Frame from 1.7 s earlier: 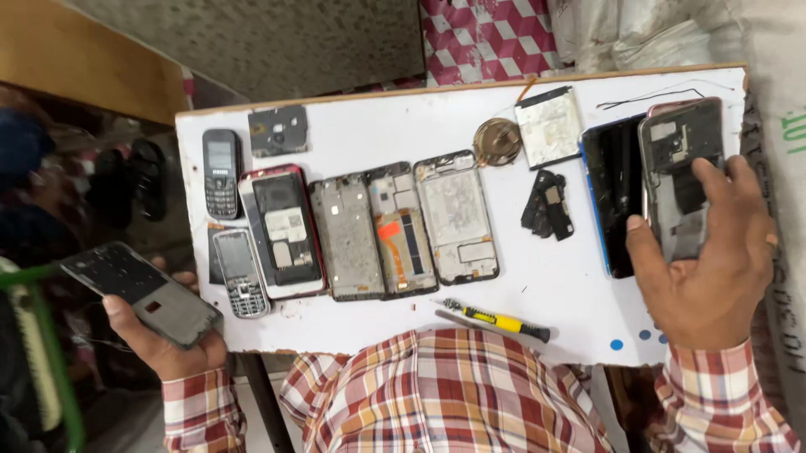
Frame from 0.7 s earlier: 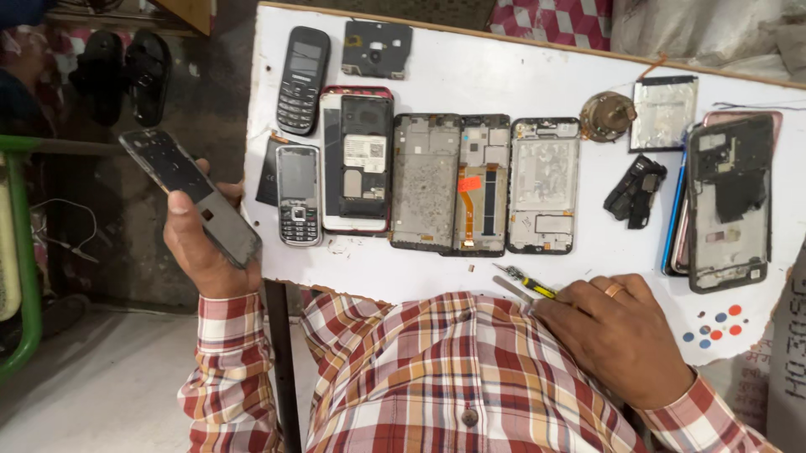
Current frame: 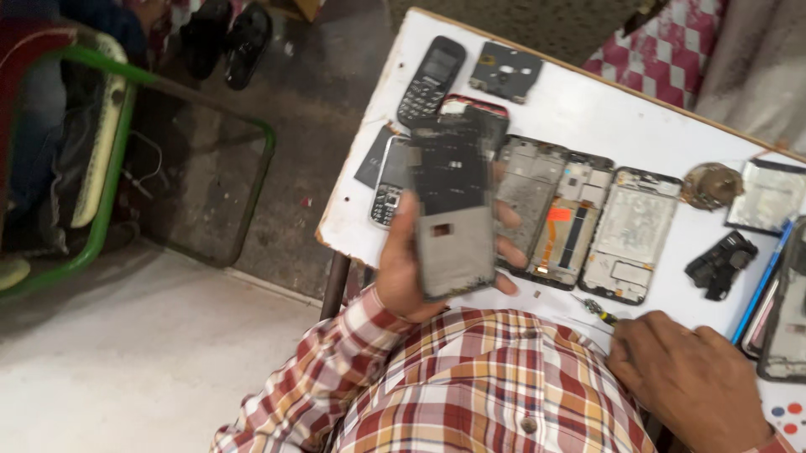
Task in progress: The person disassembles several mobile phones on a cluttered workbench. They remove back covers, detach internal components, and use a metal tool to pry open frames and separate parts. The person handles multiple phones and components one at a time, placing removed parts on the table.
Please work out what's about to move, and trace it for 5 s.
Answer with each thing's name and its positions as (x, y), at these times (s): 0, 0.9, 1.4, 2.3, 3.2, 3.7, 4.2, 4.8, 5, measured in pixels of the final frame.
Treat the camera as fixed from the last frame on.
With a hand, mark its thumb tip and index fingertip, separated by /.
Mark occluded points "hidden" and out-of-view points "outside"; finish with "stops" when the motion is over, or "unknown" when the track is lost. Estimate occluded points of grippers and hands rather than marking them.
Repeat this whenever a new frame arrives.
black and grey phone midframe: (452, 210) (495, 220) (513, 231) (544, 275) (591, 244) (574, 223) (514, 203) (486, 192) (497, 196)
thin metal pry tool: (618, 329) (736, 379) (734, 364) (618, 272) (600, 243) (597, 245) (568, 307) (612, 311) (586, 332)
left hand: (399, 192)/(489, 179) (455, 205)/(530, 212) (467, 209)/(540, 220) (503, 241)/(562, 277) (534, 242)/(560, 240) (534, 218)/(572, 249) (462, 209)/(538, 213) (414, 209)/(522, 179) (415, 221)/(532, 182)
right hand: (623, 350)/(630, 346) (708, 368)/(697, 366) (743, 356)/(726, 338) (616, 256)/(610, 242) (507, 253)/(501, 236) (594, 258)/(588, 239) (543, 301)/(546, 288) (548, 274)/(556, 264) (526, 294)/(534, 284)

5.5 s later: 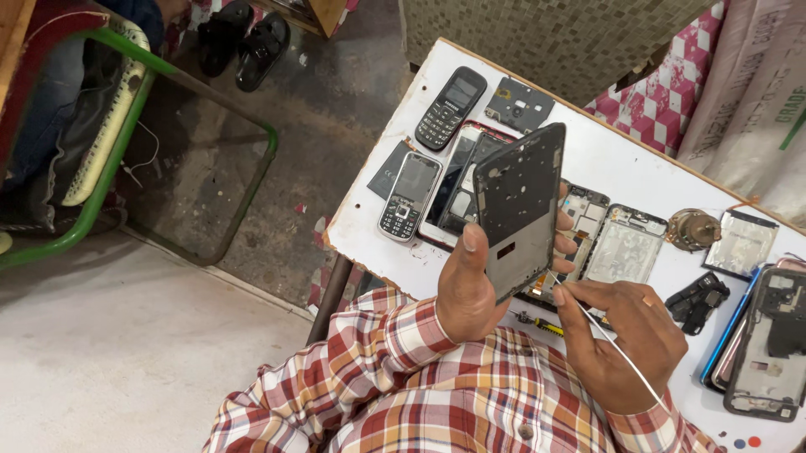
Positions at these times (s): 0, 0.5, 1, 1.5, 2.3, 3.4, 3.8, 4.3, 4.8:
black and grey phone midframe: (519, 211) (525, 217) (522, 215) (561, 274) (556, 282) (570, 269) (567, 273) stops
thin metal pry tool: (611, 344) (632, 343) (608, 341) (660, 322) (680, 315) (684, 295) (680, 298) (673, 292) (683, 302)
left hand: (460, 231)/(550, 194) (482, 246)/(563, 188) (474, 223)/(559, 189) (521, 242)/(588, 255) (523, 252)/(575, 267) (528, 230)/(596, 266) (525, 227)/(602, 254) (525, 231)/(601, 269) (533, 239)/(595, 290)
right hand: (560, 291)/(576, 287) (570, 294)/(581, 284) (571, 290)/(584, 286) (619, 247)/(638, 249) (639, 259)/(660, 260) (640, 244)/(655, 231) (631, 243)/(648, 231) (625, 242)/(641, 233) (635, 243)/(649, 239)

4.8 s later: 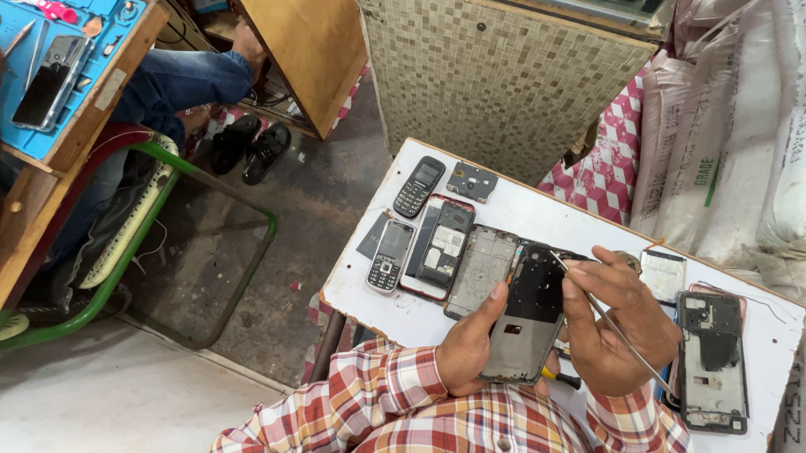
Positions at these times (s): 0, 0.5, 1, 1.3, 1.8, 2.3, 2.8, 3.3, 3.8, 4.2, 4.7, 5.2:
black and grey phone midframe: (530, 315) (527, 313) (528, 315) (527, 314) (527, 317) (526, 315) (524, 314) (525, 314) (526, 310) (526, 314) (530, 322) (530, 296)
thin metal pry tool: (609, 321) (603, 318) (606, 323) (598, 324) (598, 326) (607, 327) (605, 327) (607, 328) (618, 322) (611, 322) (605, 329) (569, 343)
left hand: (496, 281)/(554, 325) (493, 278)/(555, 315) (495, 288)/(543, 303) (497, 290)/(545, 305) (497, 295)/(542, 309) (503, 324)/(522, 292) (497, 305)/(527, 298) (501, 318)/(525, 298) (488, 286)/(532, 305) (489, 287)/(533, 297) (503, 303)/(537, 304) (478, 267)/(536, 291)
right hand: (569, 277)/(577, 272) (563, 275)/(573, 266) (563, 277)/(575, 272) (555, 284)/(567, 274) (556, 286)/(567, 277) (562, 283)/(572, 275) (561, 285)/(570, 277) (566, 285)/(573, 276) (579, 277)/(587, 270) (570, 277)/(577, 269) (559, 284)/(570, 279) (522, 306)/(529, 302)

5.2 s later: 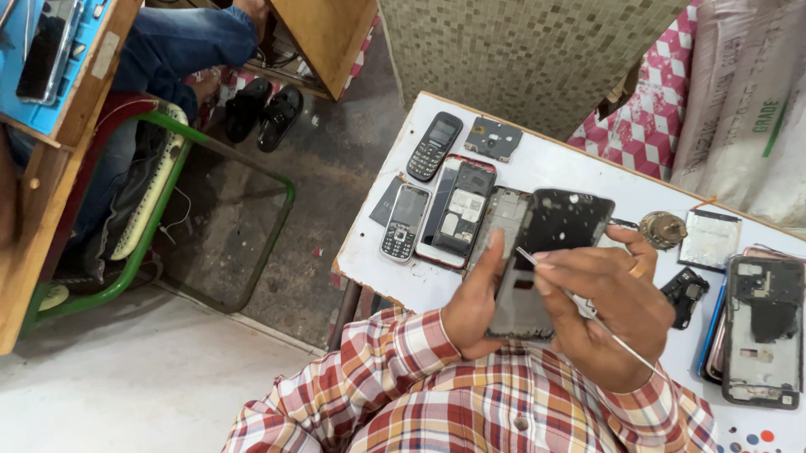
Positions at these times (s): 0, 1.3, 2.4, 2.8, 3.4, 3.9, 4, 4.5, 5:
black and grey phone midframe: (549, 264) (494, 228) (538, 280) (548, 298) (545, 299) (542, 299) (541, 298) (541, 301) (553, 315)
thin metal pry tool: (592, 317) (598, 360) (628, 313) (657, 316) (666, 316) (663, 320) (663, 320) (658, 316) (673, 319)
left hand: (492, 236)/(556, 259) (442, 233)/(523, 209) (497, 250)/(573, 265) (505, 262)/(581, 297) (496, 260)/(576, 305) (493, 261)/(577, 286) (493, 260)/(577, 283) (493, 263)/(575, 281) (509, 280)/(577, 328)
right hand: (539, 278)/(547, 275) (554, 317)/(558, 313) (593, 264)/(597, 258) (616, 261)/(622, 259) (623, 263)/(638, 261) stops

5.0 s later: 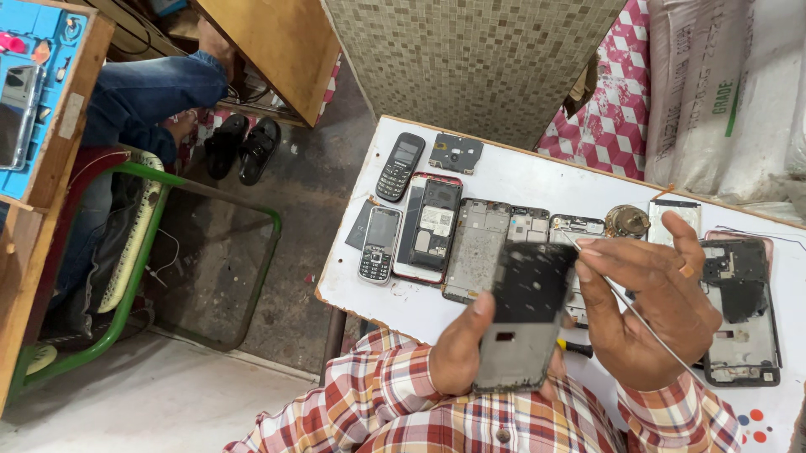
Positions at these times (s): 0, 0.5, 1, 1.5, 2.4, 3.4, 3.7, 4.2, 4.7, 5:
black and grey phone midframe: (525, 317) (528, 320) (528, 319) (515, 308) (492, 266) (503, 265) (493, 259) (507, 267) (534, 291) (534, 303)
thin metal pry tool: (632, 310) (631, 332) (625, 326) (652, 319) (593, 373) (563, 392) (578, 384) (538, 399) (566, 356) (588, 337)
left hand: (478, 288)/(553, 327) (480, 289)/(553, 325) (480, 290)/(553, 326) (469, 283)/(541, 292) (446, 253)/(517, 245) (447, 261)/(515, 249) (440, 252)/(510, 250) (462, 243)/(522, 256) (494, 265)/(532, 291) (500, 277)/(547, 306)
right hand: (581, 261)/(592, 258) (581, 283)/(595, 283) (577, 281)/(586, 282) (590, 273)/(592, 269) (546, 349)/(546, 342) (512, 361)/(514, 352) (523, 353)/(525, 341) (489, 375)/(485, 361) (517, 331)/(508, 323) (545, 299)/(536, 287)

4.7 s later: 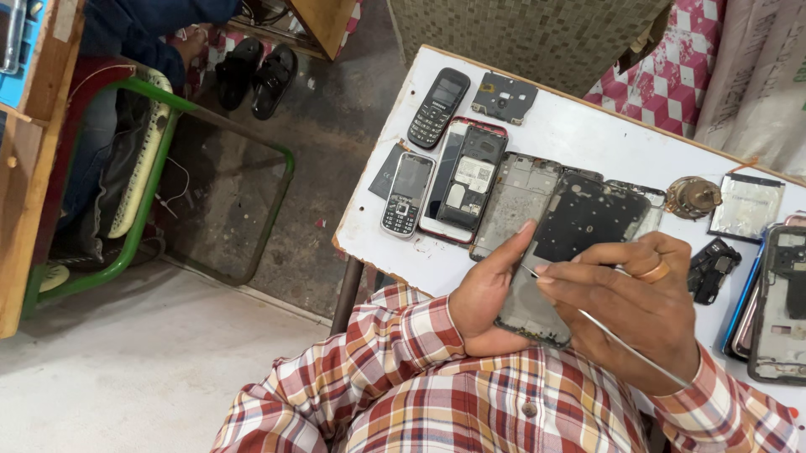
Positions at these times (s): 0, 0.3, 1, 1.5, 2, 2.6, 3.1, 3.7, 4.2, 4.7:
black and grey phone midframe: (569, 258) (568, 271) (565, 266) (549, 236) (551, 232) (515, 217) (531, 224) (527, 225) stops
thin metal pry tool: (604, 328) (634, 311) (703, 280) (742, 314) (632, 335) (598, 349) (559, 343) (604, 329) (560, 337) (554, 340)
left hand: (527, 227)/(569, 258) (532, 240)/(583, 274) (524, 238)/(589, 254) (497, 200)/(575, 219) (504, 213)/(568, 215) (490, 206)/(553, 187) (503, 217)/(570, 206) (492, 197)/(571, 212) (491, 194)/(568, 216) (487, 192)/(561, 218)
right hand: (549, 299)/(542, 290) (586, 267)/(580, 253) (637, 230)/(648, 227) (691, 267)/(681, 256) (567, 303)/(563, 291) (539, 322)/(560, 292) (515, 311)/(521, 299) (553, 292)/(555, 277) (518, 302)/(528, 291) (507, 316)/(506, 297)

